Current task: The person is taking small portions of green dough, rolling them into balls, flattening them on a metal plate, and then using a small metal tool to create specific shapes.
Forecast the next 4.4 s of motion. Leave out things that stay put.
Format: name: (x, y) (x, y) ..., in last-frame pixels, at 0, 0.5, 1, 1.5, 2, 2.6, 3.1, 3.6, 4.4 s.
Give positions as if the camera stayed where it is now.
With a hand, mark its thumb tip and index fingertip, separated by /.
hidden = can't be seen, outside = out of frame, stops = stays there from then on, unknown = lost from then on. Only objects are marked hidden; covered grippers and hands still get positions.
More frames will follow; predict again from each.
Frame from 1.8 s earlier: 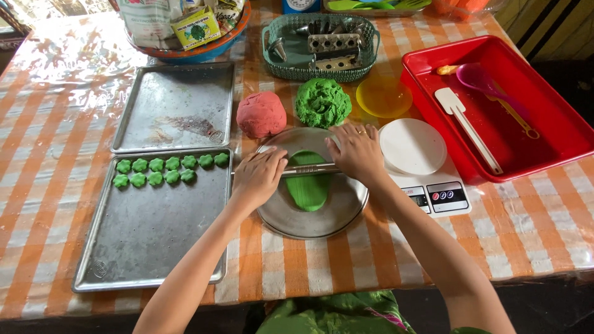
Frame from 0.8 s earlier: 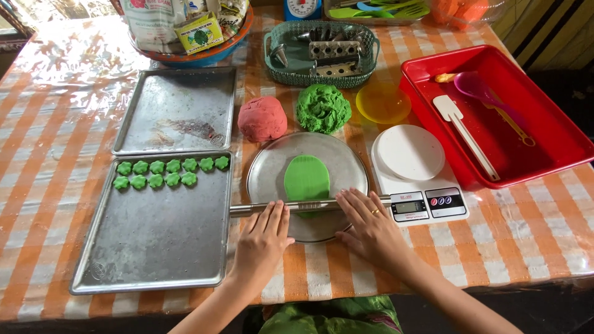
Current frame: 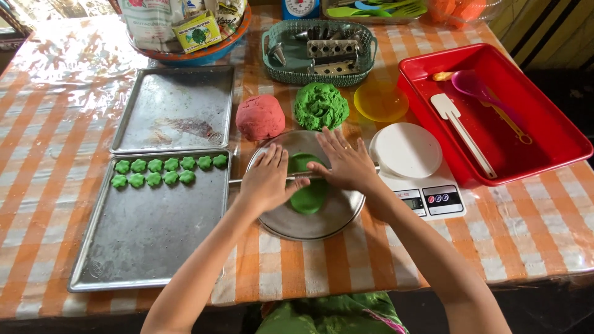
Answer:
metal rolling pin: (304, 174) (304, 160) (305, 165) (306, 182) (308, 206) (303, 174) (304, 158) (305, 175) (305, 186)
left hand: (313, 181)/(286, 155) (302, 135)/(287, 112) (297, 151)/(291, 138) (306, 208)/(293, 166) (302, 244)/(297, 206) (314, 186)/(293, 152) (303, 137)/(294, 116) (305, 172)/(292, 145) (317, 223)/(290, 169)
right hand: (306, 166)/(316, 136) (308, 124)/(318, 104) (312, 138)/(317, 115) (320, 177)/(325, 154) (334, 220)/(334, 190) (313, 153)/(317, 129) (315, 114)/(324, 89) (313, 163)/(321, 139) (318, 195)/(324, 159)

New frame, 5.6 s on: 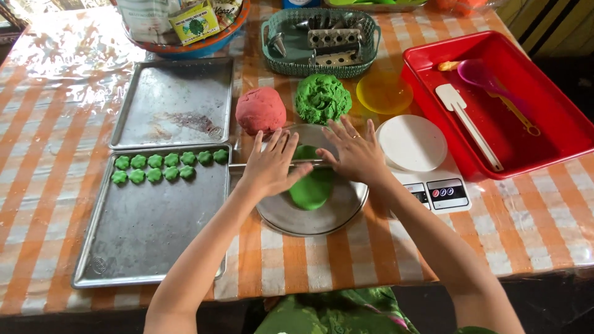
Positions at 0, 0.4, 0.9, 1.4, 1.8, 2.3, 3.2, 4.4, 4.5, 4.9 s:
metal rolling pin: (306, 163) (309, 181) (308, 201) (309, 208) (310, 214) (333, 174) (440, 101) (455, 118) stops
metal cookie cutter with black handle: (337, 57) (337, 57) (337, 57) (337, 57) (337, 57) (337, 57) (337, 57) (352, 43) (342, 51) (310, 174)
flattened green dough piece: (310, 179) (311, 179) (310, 185) (310, 185) (297, 182) stops
left hand: (313, 169)/(297, 138) (314, 238)/(295, 171) (309, 240)/(298, 195) (304, 250)/(298, 209) (303, 250)/(299, 221) (268, 258)/(261, 250) (272, 250)/(271, 241) (273, 240)/(274, 234) (280, 243)/(279, 225) (287, 246)/(288, 231)
right hand: (318, 152)/(322, 130) (331, 183)/(333, 161) (332, 243)/(340, 188) (339, 241)/(340, 196) (343, 239)/(341, 206) (394, 187)/(394, 179) (433, 83)/(443, 57) (357, 42)/(354, 49) (343, 46)/(340, 48) (310, 159)/(305, 167)

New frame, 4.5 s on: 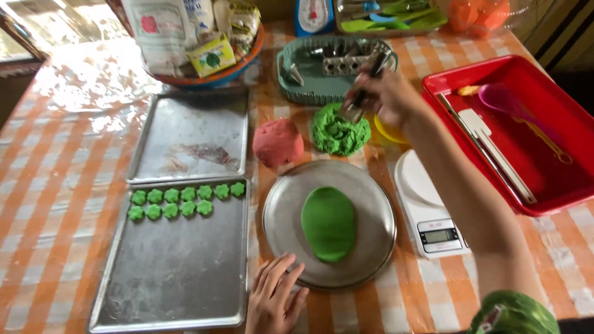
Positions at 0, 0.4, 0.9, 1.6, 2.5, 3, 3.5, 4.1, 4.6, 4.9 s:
metal cookie cutter with black handle: (366, 85) (337, 217) (335, 220) (335, 223) stops
left hand: (304, 288)/(303, 267) (311, 289)/(312, 272) (310, 288)/(312, 272) (310, 289)/(310, 272) (377, 239)/(353, 237) (365, 223)/(338, 234) (358, 228)/(376, 219) (345, 205)/(383, 182) (348, 205)/(380, 195) (347, 207)/(378, 197)
right hand: (363, 78)/(360, 80) (335, 196)/(329, 205) (326, 203)/(326, 211) (329, 210)/(323, 210) (291, 171)/(292, 171) (285, 180)/(288, 180) (383, 137)/(382, 128) (348, 261)/(355, 207) (343, 259)/(347, 201) (347, 253)/(347, 204)

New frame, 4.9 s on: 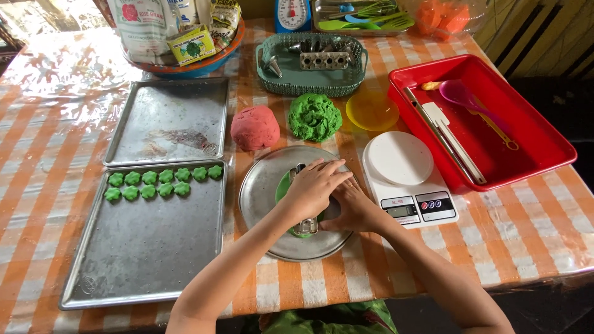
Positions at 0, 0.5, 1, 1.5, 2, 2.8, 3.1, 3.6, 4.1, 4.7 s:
green dough strip: hidden hidden hidden hidden hidden (316, 146) (251, 107) outside hidden hidden
left hand: (319, 186)/(347, 176) (320, 186)/(350, 171) (342, 181)/(353, 162) (342, 182)/(352, 165) (343, 182)/(351, 165) (326, 188)/(341, 163) (322, 185)/(341, 174) (322, 182)/(342, 174) (324, 187)/(334, 182) (325, 190)/(330, 183)
right hand: (319, 229)/(321, 185) (327, 206)/(325, 190) (312, 229)/(318, 184) (318, 208)/(320, 179) (332, 189)/(330, 184) (330, 134)/(322, 127) (275, 93)/(252, 94) outside (305, 91)/(306, 92) (317, 186)/(307, 172)

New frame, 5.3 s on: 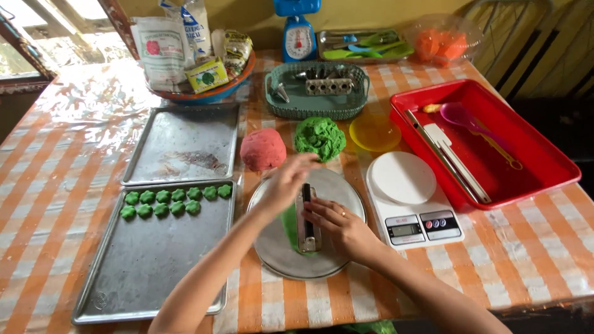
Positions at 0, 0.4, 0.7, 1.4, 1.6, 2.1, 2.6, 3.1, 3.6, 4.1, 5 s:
flattened green dough piece: (290, 223) (291, 215) (289, 217) (291, 251) (313, 306) (319, 114) hidden hidden hidden hidden hidden
left hand: (305, 176)/(318, 157) (293, 196)/(299, 187) (282, 204)/(283, 202) (292, 263)/(291, 255) (307, 305)/(314, 295) (311, 80)/(311, 86) (327, 129)/(330, 124) (331, 137)/(322, 132) (334, 137)/(326, 130) (303, 256)/(290, 217) (308, 276)/(288, 237)
right hand: (324, 221)/(303, 216) (334, 220)/(302, 213) (330, 220)/(302, 213) (331, 226)/(305, 214) (329, 223)/(305, 213) (329, 218)/(303, 213) (327, 219)/(305, 214) (326, 218)/(303, 213) (325, 218)/(303, 212) (315, 192)/(307, 185) (266, 197)/(268, 193)

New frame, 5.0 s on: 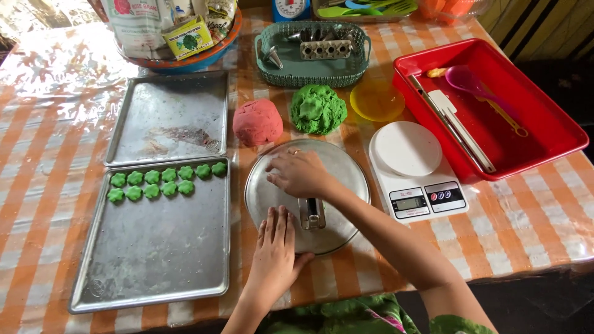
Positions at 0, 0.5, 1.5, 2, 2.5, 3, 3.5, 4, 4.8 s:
metal cookie cutter with black handle: (311, 197) (310, 192) (353, 45) (318, 67) stops
left hand: (312, 253)/(291, 215) (314, 248)/(293, 216) (311, 248)/(290, 216) (312, 249)/(290, 217) (315, 250)/(291, 216) (315, 249)/(292, 216) (313, 248)/(291, 216) (304, 247)/(302, 214) (305, 169)/(306, 166)
right hand: (266, 175)/(267, 170) (304, 185)/(303, 152) (360, 70)/(354, 18) (333, 70)/(317, 48) (328, 212)/(322, 195) (320, 214)/(324, 209) (326, 78)/(323, 66) (346, 180)/(325, 172) (340, 186)/(326, 181)

